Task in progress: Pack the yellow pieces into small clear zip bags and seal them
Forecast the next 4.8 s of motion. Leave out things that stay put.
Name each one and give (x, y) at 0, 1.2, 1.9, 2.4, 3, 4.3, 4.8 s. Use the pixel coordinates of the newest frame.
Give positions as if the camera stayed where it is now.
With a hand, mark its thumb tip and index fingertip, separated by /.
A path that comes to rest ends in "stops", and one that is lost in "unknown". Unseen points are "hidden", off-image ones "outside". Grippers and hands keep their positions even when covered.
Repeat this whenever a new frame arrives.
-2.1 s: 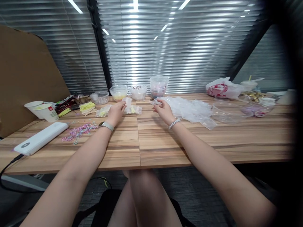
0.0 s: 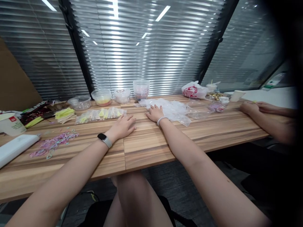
small clear zip bag: hidden (163, 104) (160, 98) (133, 114) (132, 112) (132, 117) (132, 118)
left hand: (135, 127)/(136, 119) (136, 127)/(137, 122) (135, 127)/(136, 121) (136, 121)/(131, 104) (134, 120)/(130, 105) (134, 122)/(135, 110) (132, 121)/(135, 116)
right hand: (146, 113)/(148, 111) (166, 105)/(165, 104) (163, 97)/(164, 98) (131, 118)/(129, 111) (135, 111)/(133, 105) (131, 119)/(128, 113) (132, 120)/(128, 114)

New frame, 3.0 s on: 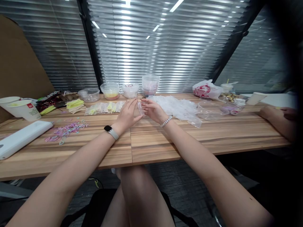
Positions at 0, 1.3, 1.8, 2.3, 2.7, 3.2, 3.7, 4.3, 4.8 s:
left hand: (142, 115)/(139, 100) (141, 117)/(143, 105) (140, 116)/(143, 111) (139, 115)/(143, 108) (138, 115)/(138, 104) stops
right hand: (144, 106)/(141, 100) (139, 114)/(136, 108) (139, 115)/(136, 108) (139, 114)/(136, 107) (144, 111)/(142, 106) (135, 114)/(138, 117) (137, 112)/(140, 115) (137, 110)/(140, 115) (136, 114)/(140, 117)

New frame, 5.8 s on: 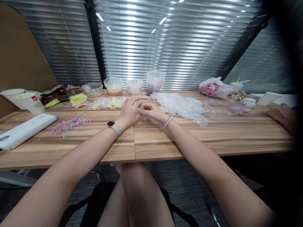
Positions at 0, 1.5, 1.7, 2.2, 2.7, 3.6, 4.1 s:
right hand: (139, 111)/(140, 112) (139, 117)/(137, 114) (138, 116)/(137, 114) (140, 117)/(136, 114) (139, 118)/(138, 113) (137, 120)/(140, 116) (137, 120)/(138, 117)

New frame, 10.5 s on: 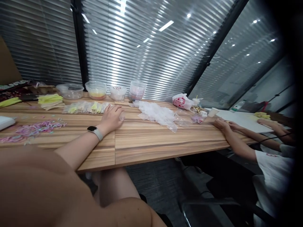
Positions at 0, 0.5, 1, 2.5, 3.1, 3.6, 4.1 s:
left hand: (123, 117)/(124, 110) (122, 117)/(124, 110) (124, 119)/(124, 111) (122, 117)/(122, 113) (124, 117)/(124, 108) (127, 121)/(125, 111) (127, 125)/(126, 116)

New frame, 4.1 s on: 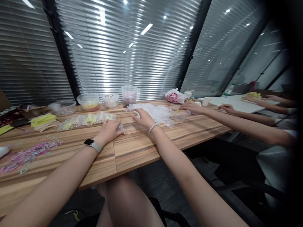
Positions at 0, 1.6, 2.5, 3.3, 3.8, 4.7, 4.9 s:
small clear zip bag: (121, 127) (121, 128) (117, 118) (119, 121) (119, 121) (121, 117) (120, 118)
yellow piece: hidden (175, 105) (120, 117) (119, 120) (119, 121) (121, 118) (120, 118)
left hand: (124, 131)/(122, 122) (125, 131)/(123, 125) (121, 123)/(115, 113) (125, 126)/(121, 115) (123, 123)/(118, 114) (123, 125)/(117, 112) (124, 127)/(118, 112)
right hand: (134, 117)/(134, 110) (177, 109)/(179, 108) (124, 116)/(124, 116) (121, 120)/(123, 119) (126, 110)/(124, 111) (124, 114)/(125, 118) (124, 114)/(124, 118)

